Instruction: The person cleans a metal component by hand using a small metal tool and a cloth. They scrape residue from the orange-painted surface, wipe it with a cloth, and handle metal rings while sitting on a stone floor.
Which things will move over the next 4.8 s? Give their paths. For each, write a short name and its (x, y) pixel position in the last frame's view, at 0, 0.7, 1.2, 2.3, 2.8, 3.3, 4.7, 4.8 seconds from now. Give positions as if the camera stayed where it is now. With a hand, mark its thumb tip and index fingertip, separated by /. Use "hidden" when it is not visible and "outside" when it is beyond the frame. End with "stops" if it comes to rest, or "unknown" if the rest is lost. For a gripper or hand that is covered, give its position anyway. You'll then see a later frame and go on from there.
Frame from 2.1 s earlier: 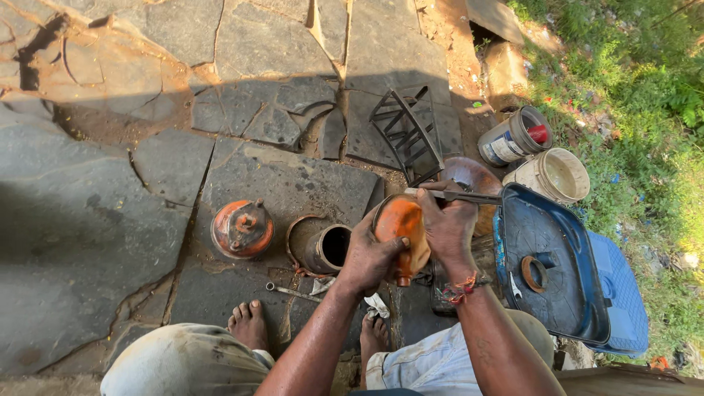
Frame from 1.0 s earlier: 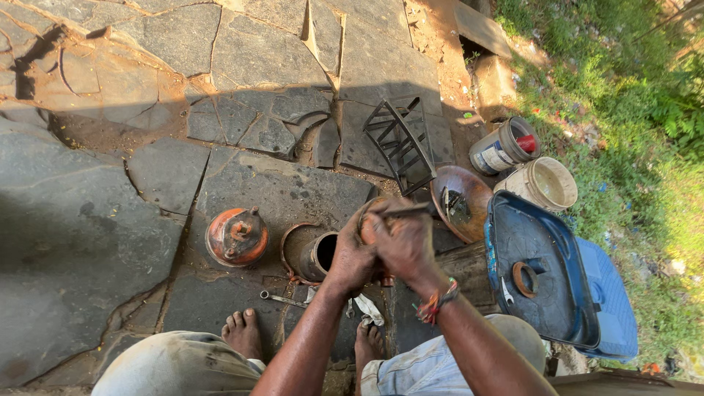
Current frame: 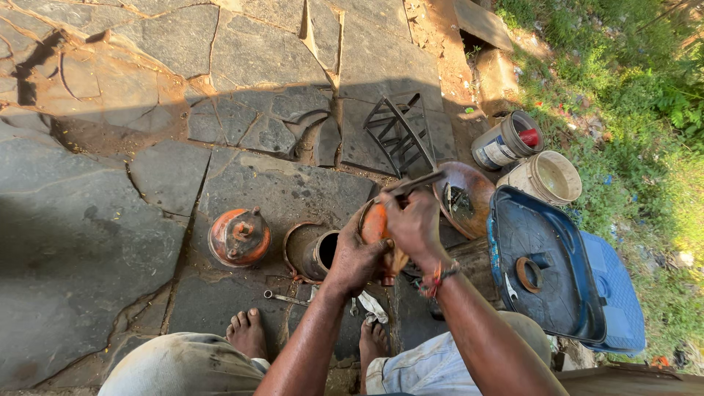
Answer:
orange domed metal cover: (383, 233) (379, 237) (380, 239) (386, 238) (353, 212) (351, 201) (378, 207) (367, 206)
flat metal scraper blade: (412, 185) (400, 192) (395, 188) (431, 174) (435, 213) (438, 205) (483, 184) (485, 185)
left hand: (389, 242)/(376, 206) (384, 239)/(379, 206) (382, 242)/(380, 210) (380, 236)/(377, 214) (306, 198)/(340, 189) (301, 201)/(335, 187) (347, 197)/(371, 192) (333, 195)/(359, 190)
right hand: (380, 202)/(379, 202) (370, 212)/(371, 212) (367, 212)/(367, 211) (399, 192)/(397, 193) (406, 218)/(404, 215) (402, 219)/(401, 220) (459, 189)/(456, 188) (452, 186)/(446, 188)

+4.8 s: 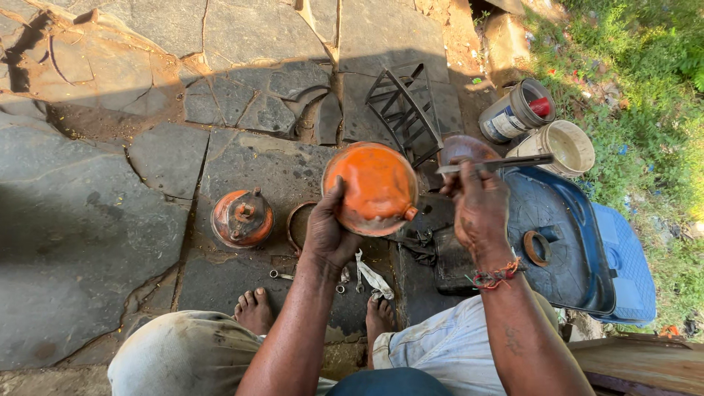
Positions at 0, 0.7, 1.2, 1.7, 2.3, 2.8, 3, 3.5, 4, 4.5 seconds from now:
orange domed metal cover: (371, 188) (348, 180) (346, 170) (344, 168) (347, 164) (381, 185) (384, 195) (393, 205) (396, 202) (387, 201)
flat metal scraper blade: (495, 164) (414, 229) (430, 215) (411, 217) (404, 215) (480, 169) (440, 198) (437, 201) (470, 180) (435, 211)
left hand: (335, 178)/(363, 172) (318, 181)/(345, 166) (318, 181)/(342, 162) (314, 178)/(346, 159) (320, 179)/(350, 162) (372, 199)/(374, 176) (387, 209)/(387, 192) (394, 211)/(390, 185) (398, 221)/(394, 194) (395, 218)/(391, 199)
right hand: (460, 165)/(453, 168) (390, 213)/(390, 212) (396, 211)/(398, 211) (383, 208)/(381, 208) (372, 214)/(370, 213) (439, 161)/(439, 157) (397, 172)/(397, 169) (405, 189)/(403, 184) (438, 177)/(438, 175) (402, 196)/(402, 195)

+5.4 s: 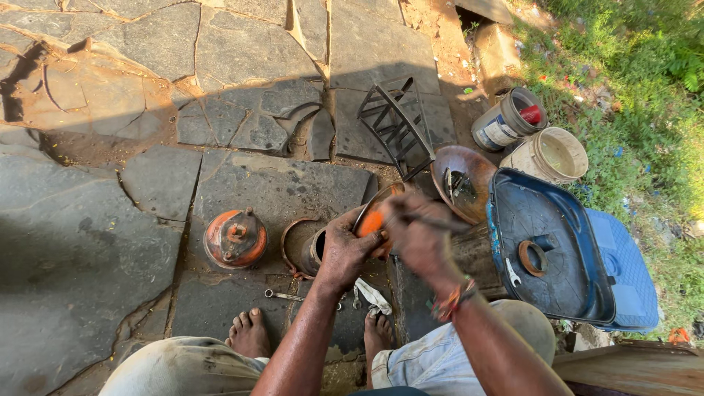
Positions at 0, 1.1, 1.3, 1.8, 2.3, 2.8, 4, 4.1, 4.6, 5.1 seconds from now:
orange domed metal cover: (378, 217) (377, 217) (381, 224) (376, 217) (361, 208) (367, 218) (379, 215) (378, 218) (374, 226) (361, 210)
flat metal scraper blade: (427, 220) (430, 214) (432, 206) (386, 299) (377, 249) (415, 198) (449, 207) (442, 194) (424, 205) (440, 238)
left hand: (385, 228)/(383, 209) (382, 234)/(382, 213) (370, 218)/(377, 218) (339, 204)/(360, 203) (333, 194)/(350, 194) (338, 193)/(357, 200) (336, 195)/(355, 207) (346, 198)/(360, 218) (361, 201)/(361, 222) (310, 191)/(332, 196)
right hand: (389, 199)/(390, 197) (393, 198)/(392, 206) (386, 197)/(388, 206) (357, 264)/(364, 262) (358, 254)/(365, 251) (374, 184)/(377, 186) (414, 182)/(418, 190) (395, 187)/(400, 194) (394, 195)/(400, 200) (399, 223)/(395, 225)

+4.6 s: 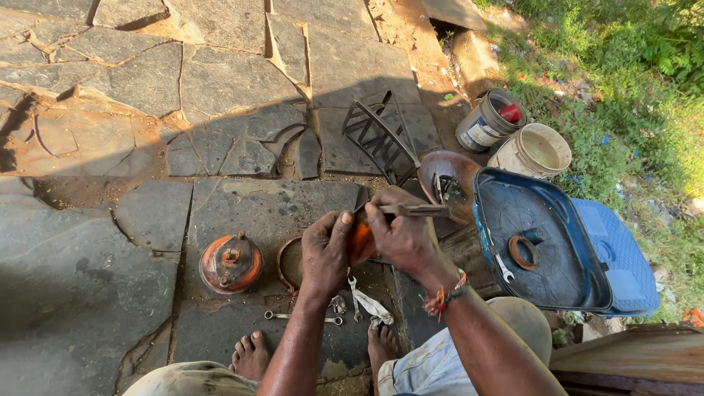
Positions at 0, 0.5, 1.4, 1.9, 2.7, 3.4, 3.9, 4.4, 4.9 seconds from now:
orange domed metal cover: (363, 235) (349, 222) (346, 248) (355, 247) (330, 226) (331, 221) (334, 209) (341, 214) (341, 213)
flat metal scraper blade: (407, 210) (432, 241) (442, 237) (445, 218) (400, 257) (388, 255) (376, 255) (379, 253) (392, 248)
left hand: (347, 213)/(350, 234) (297, 210)/(320, 212) (302, 229)/(323, 230) (309, 225)/(332, 225) (276, 219)/(308, 207) (278, 223)/(309, 207) (294, 223)/(316, 205) (300, 226)/(326, 210) (302, 227)/(320, 208)
right hand: (376, 203)/(384, 208) (390, 230)/(387, 233) (406, 246)/(411, 245) (416, 221)/(411, 223) (374, 259)/(370, 258) (361, 260)/(357, 261) (346, 267)/(350, 274) (355, 256)/(351, 256) (355, 257)/(354, 248)

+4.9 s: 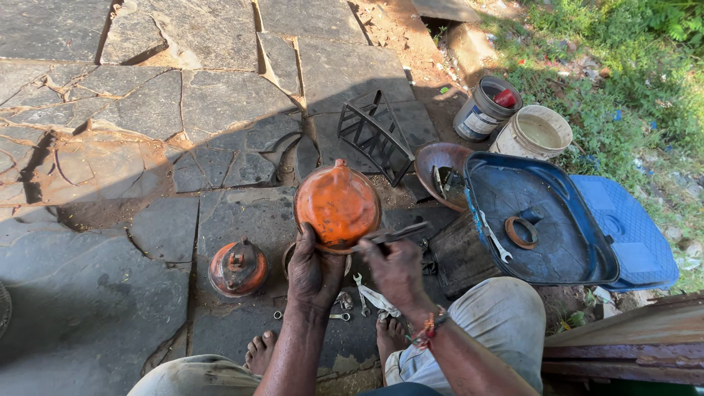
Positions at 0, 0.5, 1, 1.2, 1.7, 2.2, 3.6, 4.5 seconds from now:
orange domed metal cover: (338, 208) (333, 210) (345, 221) (359, 231) (362, 232) (360, 235) (357, 238) (354, 234)
flat metal scraper blade: (391, 235) (420, 221) (427, 166) (394, 148) (433, 186) (405, 207) (404, 203) (397, 224)
left hand: (302, 224)/(318, 205) (289, 223)/(313, 205) (292, 220)/(323, 206) (310, 218)/(331, 218) (319, 220)/(339, 225) (330, 222)/(346, 229) (322, 224)/(337, 240) (318, 220)/(340, 220)
right hand: (356, 248)/(355, 240) (388, 223)/(386, 226) (388, 183)/(389, 179) (384, 186)/(385, 185) (396, 195)/(399, 193) (376, 204)/(377, 200) (367, 204)/(370, 204) (356, 204)/(359, 202)

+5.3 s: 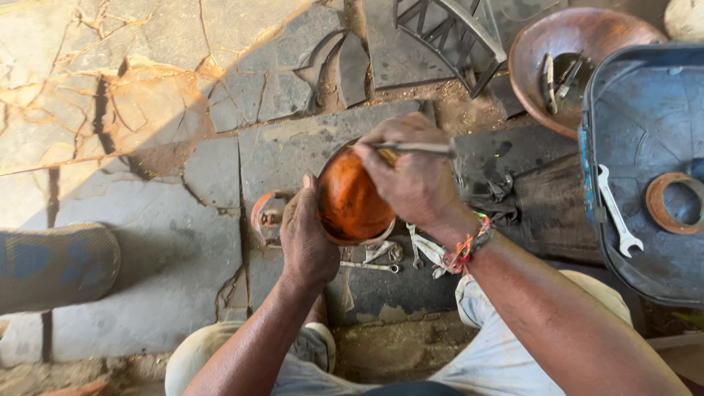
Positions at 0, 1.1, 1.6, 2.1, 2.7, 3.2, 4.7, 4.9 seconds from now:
orange domed metal cover: (356, 195) (342, 212) (340, 209) (346, 211) (351, 209) (371, 233) (353, 214) (354, 213)
flat metal scraper blade: (407, 147) (379, 184) (379, 179) (389, 172) (422, 145) (420, 162) (431, 130) (424, 136)
left hand: (311, 190)/(318, 172) (306, 197)/(336, 206) (297, 196)/(327, 201) (300, 196)/(326, 194) (292, 189)/(320, 189) (321, 196)/(350, 209) (297, 184)/(325, 193) (296, 185)/(324, 192)
right hand: (354, 150)/(366, 149) (327, 167)/(337, 178) (346, 163)/(353, 171) (327, 169)/(337, 183) (377, 156)/(380, 154) (360, 185)/(364, 181) (397, 148)/(392, 149) (394, 149)/(392, 144)

